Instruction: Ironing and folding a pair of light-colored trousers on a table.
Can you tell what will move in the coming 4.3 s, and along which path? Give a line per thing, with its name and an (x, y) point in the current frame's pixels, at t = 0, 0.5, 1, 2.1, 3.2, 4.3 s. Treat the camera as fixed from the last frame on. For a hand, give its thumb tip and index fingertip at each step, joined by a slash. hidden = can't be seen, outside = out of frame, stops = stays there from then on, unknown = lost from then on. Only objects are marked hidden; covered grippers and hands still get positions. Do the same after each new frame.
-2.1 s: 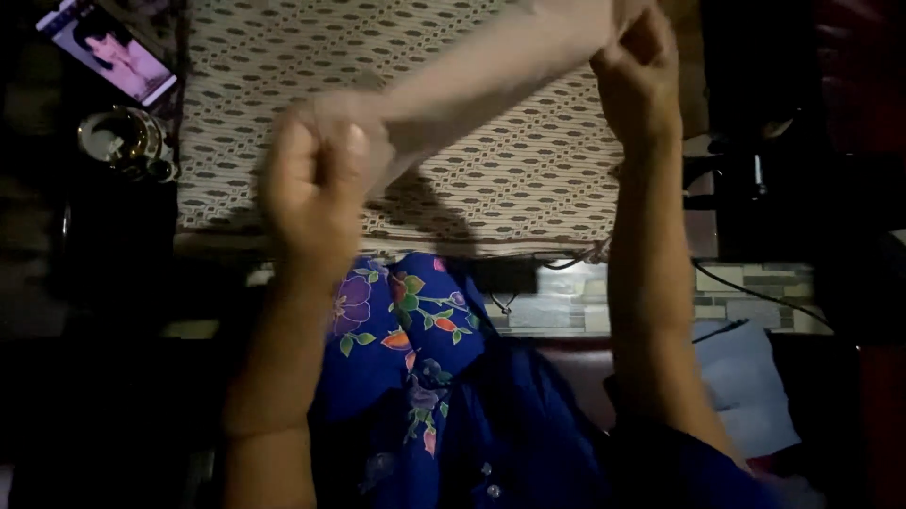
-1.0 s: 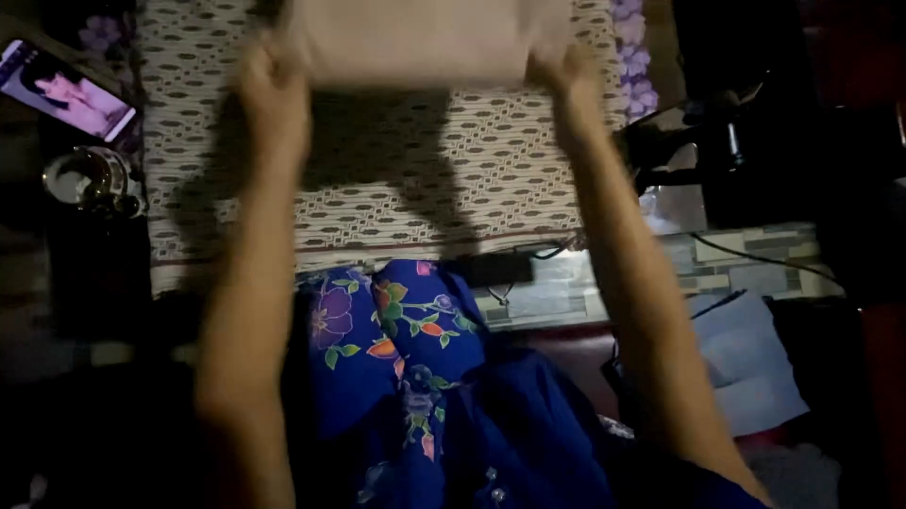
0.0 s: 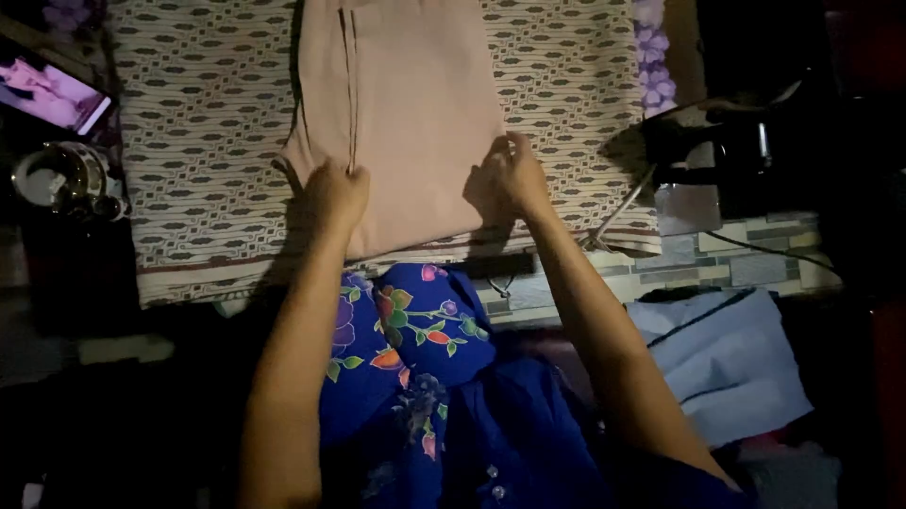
beige trousers: (403, 120) (407, 121) (411, 114) (420, 112) (415, 118) (408, 114)
left hand: (359, 170)/(340, 170) (352, 144)/(337, 110) (373, 186)/(350, 155) (365, 73)/(349, 71) (355, 54)/(350, 53) (436, 97)/(439, 71)
right hand: (498, 153)/(511, 130) (462, 153)/(485, 126) (507, 151)/(521, 137) (488, 92)/(492, 92) (502, 81)/(510, 85) (554, 139)/(556, 128)

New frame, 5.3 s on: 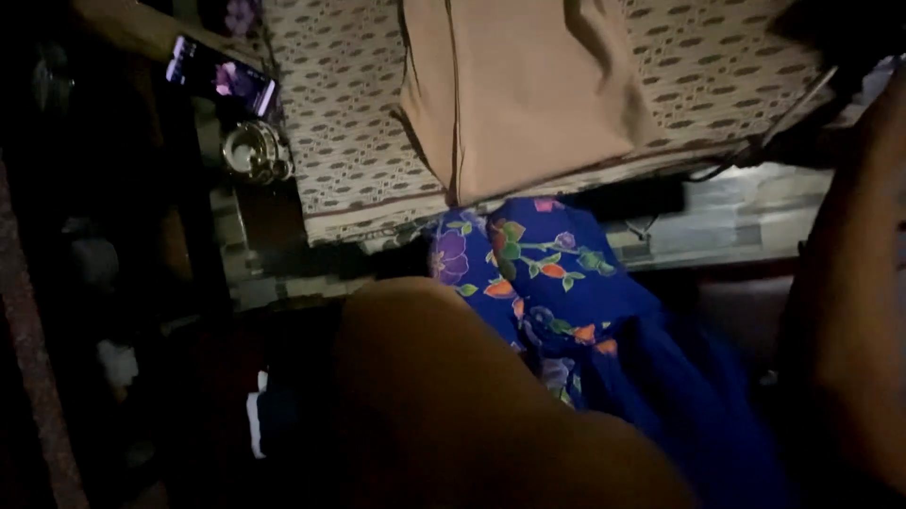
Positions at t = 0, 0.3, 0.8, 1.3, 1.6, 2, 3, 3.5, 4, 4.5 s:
black clothes iron: (856, 35) (769, 72) (697, 70) (440, 86) (449, 48) outside outside outside (407, 53) (410, 134)
left hand: (454, 96)/(443, 56) (459, 105)/(444, 58) (386, 110)/(363, 82) (372, 106)/(362, 88) (375, 103)/(362, 77) (382, 110)/(373, 81) (385, 112)/(378, 90) (381, 114)/(373, 90) (383, 138)/(366, 110) (359, 157)/(344, 141)
right hand: (871, 34)/outside (756, 72)/(813, 69) (731, 57)/(760, 25) (484, 99)/(506, 74) (518, 56)/(541, 42) (506, 5)/outside (433, 2)/outside outside (451, 50)/(463, 35) (444, 114)/(460, 100)

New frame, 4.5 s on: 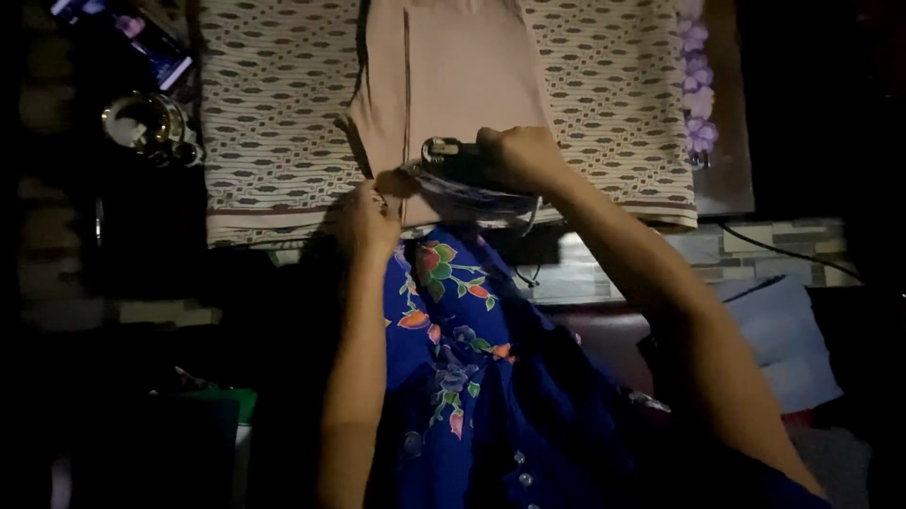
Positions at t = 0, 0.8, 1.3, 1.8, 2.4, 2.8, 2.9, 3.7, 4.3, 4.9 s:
black clothes iron: (474, 177) (549, 53) (622, 93) (639, 86) (639, 86) (639, 86) (639, 86) (639, 86) (631, 107) (421, 148)
left hand: (393, 198)/(378, 185) (432, 215)/(437, 182) (419, 182)/(414, 172) (413, 183)/(417, 170) (386, 73)/(383, 68) (446, 129)/(429, 82) (450, 145)/(438, 105) (444, 160)/(425, 124) (433, 178)/(423, 152) (379, 176)/(356, 154)
right hand: (477, 159)/(490, 147) (575, 20)/(591, 13) (561, 136)/(585, 79) (557, 178)/(542, 164) (533, 70)/(533, 53) (462, 135)/(479, 87) (460, 150)/(478, 104) (472, 155)/(495, 113) (634, 106)/(643, 97) (443, 124)/(457, 96)

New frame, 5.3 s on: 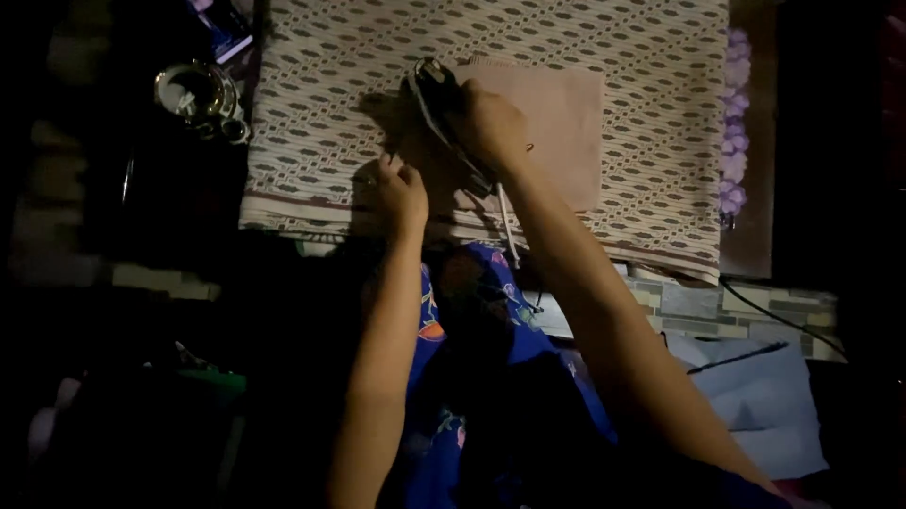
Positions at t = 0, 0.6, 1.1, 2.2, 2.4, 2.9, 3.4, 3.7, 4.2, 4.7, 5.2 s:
black clothes iron: (453, 124) (477, 156) (473, 166) (426, 141) (438, 137) (450, 101) (482, 104) (462, 80) (518, 177) (617, 141) (635, 166)
left hand: (409, 167)/(390, 154) (398, 174)/(392, 176) (401, 171)/(396, 175) (372, 155)/(357, 161) (369, 157)/(358, 164) (395, 176)/(386, 169) (399, 178)/(391, 173) (387, 174)/(383, 173) (391, 174)/(387, 171) (487, 193)/(480, 172) (491, 198)/(489, 183)
right hand: (451, 106)/(470, 100) (476, 142)/(499, 134) (470, 155)/(490, 148) (435, 126)/(451, 117) (453, 130)/(470, 115) (475, 81)/(482, 58) (512, 91)/(519, 77) (486, 55)/(492, 38) (507, 175)/(530, 162) (599, 125)/(626, 129) (619, 148)/(642, 141)

